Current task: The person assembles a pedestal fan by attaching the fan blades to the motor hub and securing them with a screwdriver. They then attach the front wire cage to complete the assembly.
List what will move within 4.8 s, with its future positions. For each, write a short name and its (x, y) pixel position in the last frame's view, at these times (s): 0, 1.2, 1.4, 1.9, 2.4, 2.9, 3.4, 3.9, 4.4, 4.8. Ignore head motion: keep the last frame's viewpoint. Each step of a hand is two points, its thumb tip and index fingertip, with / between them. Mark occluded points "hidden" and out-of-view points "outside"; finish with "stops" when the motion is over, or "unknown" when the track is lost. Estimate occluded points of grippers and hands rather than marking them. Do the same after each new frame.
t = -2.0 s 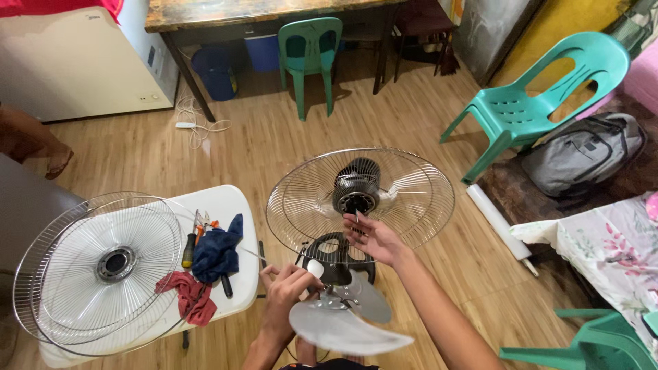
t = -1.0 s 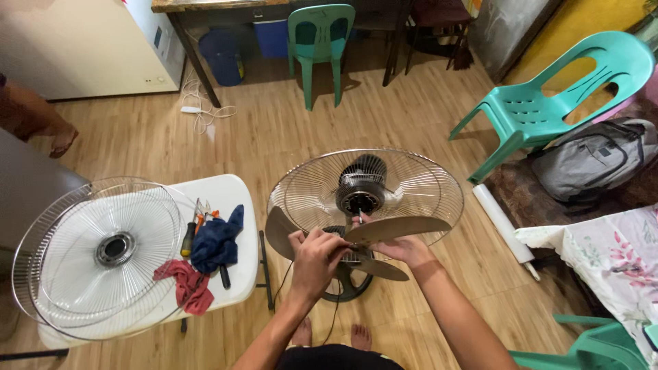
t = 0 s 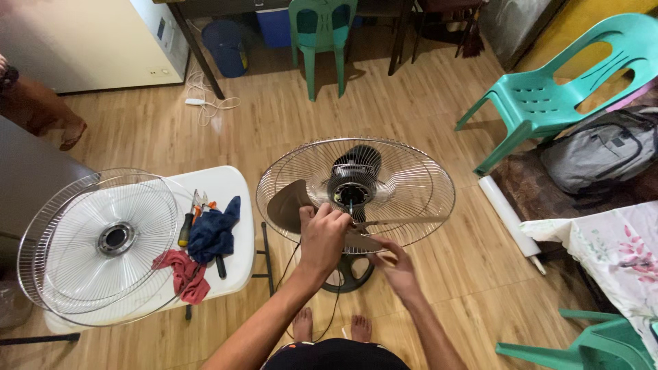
three-blade metal fan propeller: (347, 226) (350, 218) (350, 219) (349, 216) (348, 213) (349, 212) (341, 213) (345, 211) (360, 218) (360, 218)
left hand: (346, 225)/(348, 225) (343, 216)/(345, 213) (344, 216)/(345, 214) (342, 217)/(344, 212) (344, 213)/(344, 209) (343, 221)/(346, 209) (299, 274)/(299, 263) (301, 290)/(301, 279) (294, 289)/(295, 280) (254, 272)/(258, 266)
right hand: (374, 256)/(375, 237) (354, 227)/(355, 221) (354, 224)/(354, 219) (353, 221)/(356, 213) (353, 218)/(356, 216) (353, 218)/(356, 213) (348, 216)/(349, 211) (347, 225)/(358, 212) (342, 277)/(346, 272) (276, 290)/(276, 281)

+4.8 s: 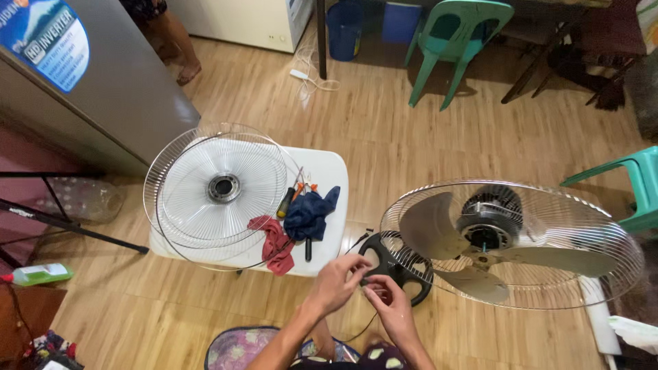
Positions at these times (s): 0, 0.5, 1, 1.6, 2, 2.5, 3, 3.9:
dark blue cloth: (309, 214) (314, 207) (311, 213) (303, 217) (303, 217) (303, 217) (316, 219) (292, 198)
red cloth: (275, 243) (275, 243) (268, 227) (281, 247) stops
left hand: (364, 271)/(368, 265) (325, 226)/(325, 217) (303, 219)/(301, 220) (279, 207)/(279, 208) (265, 209)/(266, 208) (269, 205)/(272, 205) (307, 225)/(313, 212) (282, 187)/(281, 186)
right hand: (368, 291)/(368, 282) (358, 272)/(356, 268) (326, 232)/(327, 229) (303, 186)/(305, 183) (307, 186)/(309, 182) (302, 180)/(302, 177) (332, 206)/(334, 207) (326, 241)/(331, 250)

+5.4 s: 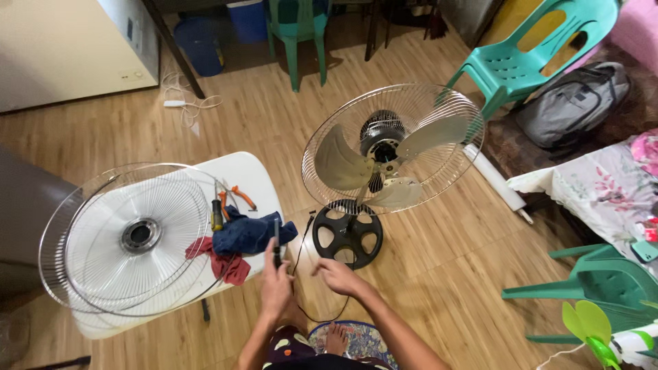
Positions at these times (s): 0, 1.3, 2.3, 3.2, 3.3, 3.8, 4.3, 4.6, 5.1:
black-handled screwdriver: (277, 250) (381, 125) (387, 152) (397, 149) (406, 149) (392, 154) (370, 159) (386, 150) (370, 164)
left hand: (284, 264)/(273, 240) (384, 143)/(383, 151) (389, 165)/(387, 155) (399, 163)/(392, 141) (404, 166)/(395, 139) (391, 171)/(384, 144) (376, 172)/(376, 155) (387, 169)/(389, 138) (377, 180)/(381, 152)
right hand: (317, 269)/(312, 271) (431, 148)/(426, 149) (406, 180)/(403, 179) (415, 183)/(416, 184) (414, 188)/(414, 187) (414, 150)/(414, 150) (386, 196)/(386, 199) (417, 179)/(414, 181) (397, 190)/(397, 188)

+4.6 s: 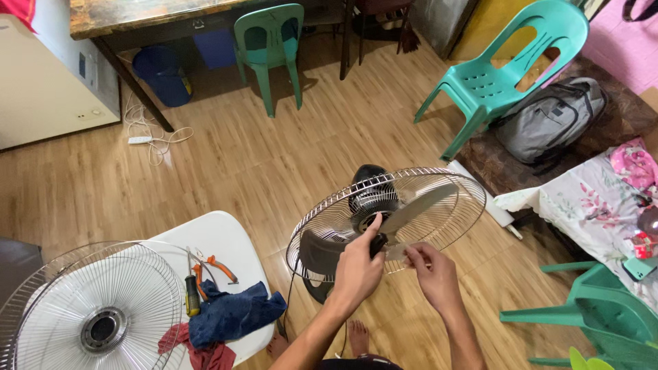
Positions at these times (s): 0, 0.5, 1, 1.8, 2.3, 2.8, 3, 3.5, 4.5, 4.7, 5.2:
black-handled screwdriver: (376, 245) (358, 267) (376, 265) (364, 310) (360, 305) (357, 304) (355, 301) (352, 299) (362, 255) stops
left hand: (377, 252)/(377, 214) (367, 272)/(369, 235) (375, 276)/(384, 235) (372, 316)/(380, 303) (366, 313)/(374, 300) (367, 310)/(369, 303) (366, 307)/(366, 301) (362, 305)/(362, 298) (377, 253)/(370, 245) (376, 252)/(371, 248) (375, 256)/(372, 251)
right hand: (410, 250)/(406, 249) (390, 268)/(389, 263) (407, 228)/(403, 225) (381, 232)/(385, 224) (382, 235)/(386, 229) (379, 238)/(389, 230) (379, 237)/(391, 227) (381, 235)/(391, 230) (390, 235)/(398, 229) (387, 237)/(397, 230) (379, 239)/(394, 231)

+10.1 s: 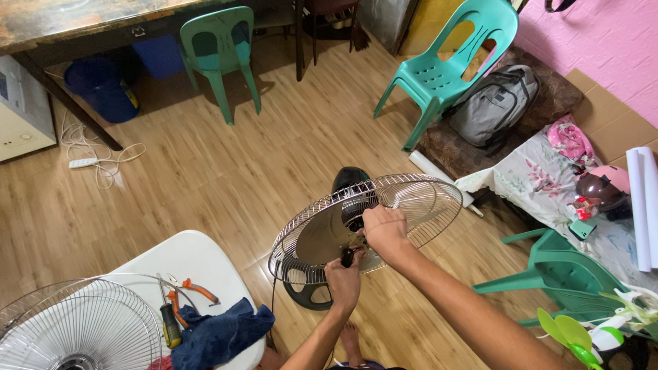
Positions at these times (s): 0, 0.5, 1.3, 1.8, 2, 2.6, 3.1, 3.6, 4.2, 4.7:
black-handled screwdriver: (347, 257) (347, 257) (345, 259) (345, 258) (344, 257) (325, 274) (348, 234) (350, 228) (346, 218) (354, 221)
small metal screw: hidden hidden hidden hidden hidden (370, 265) (368, 239) (368, 235) stops
left hand: (360, 252)/(357, 253) (360, 251)/(351, 263) (358, 253)/(350, 261) (358, 252)/(352, 258) (357, 253)/(353, 260) (331, 281)/(331, 271) (348, 236)/(348, 224) (348, 230)/(348, 218) (346, 224)/(336, 205) (363, 229)/(347, 200)
right hand: (360, 232)/(369, 228) (359, 227)/(368, 224) (363, 229)/(370, 226) (365, 226)/(369, 225) (362, 223)/(365, 220) (380, 265)/(371, 264) (379, 244)/(371, 238) (377, 239)/(368, 233) stops

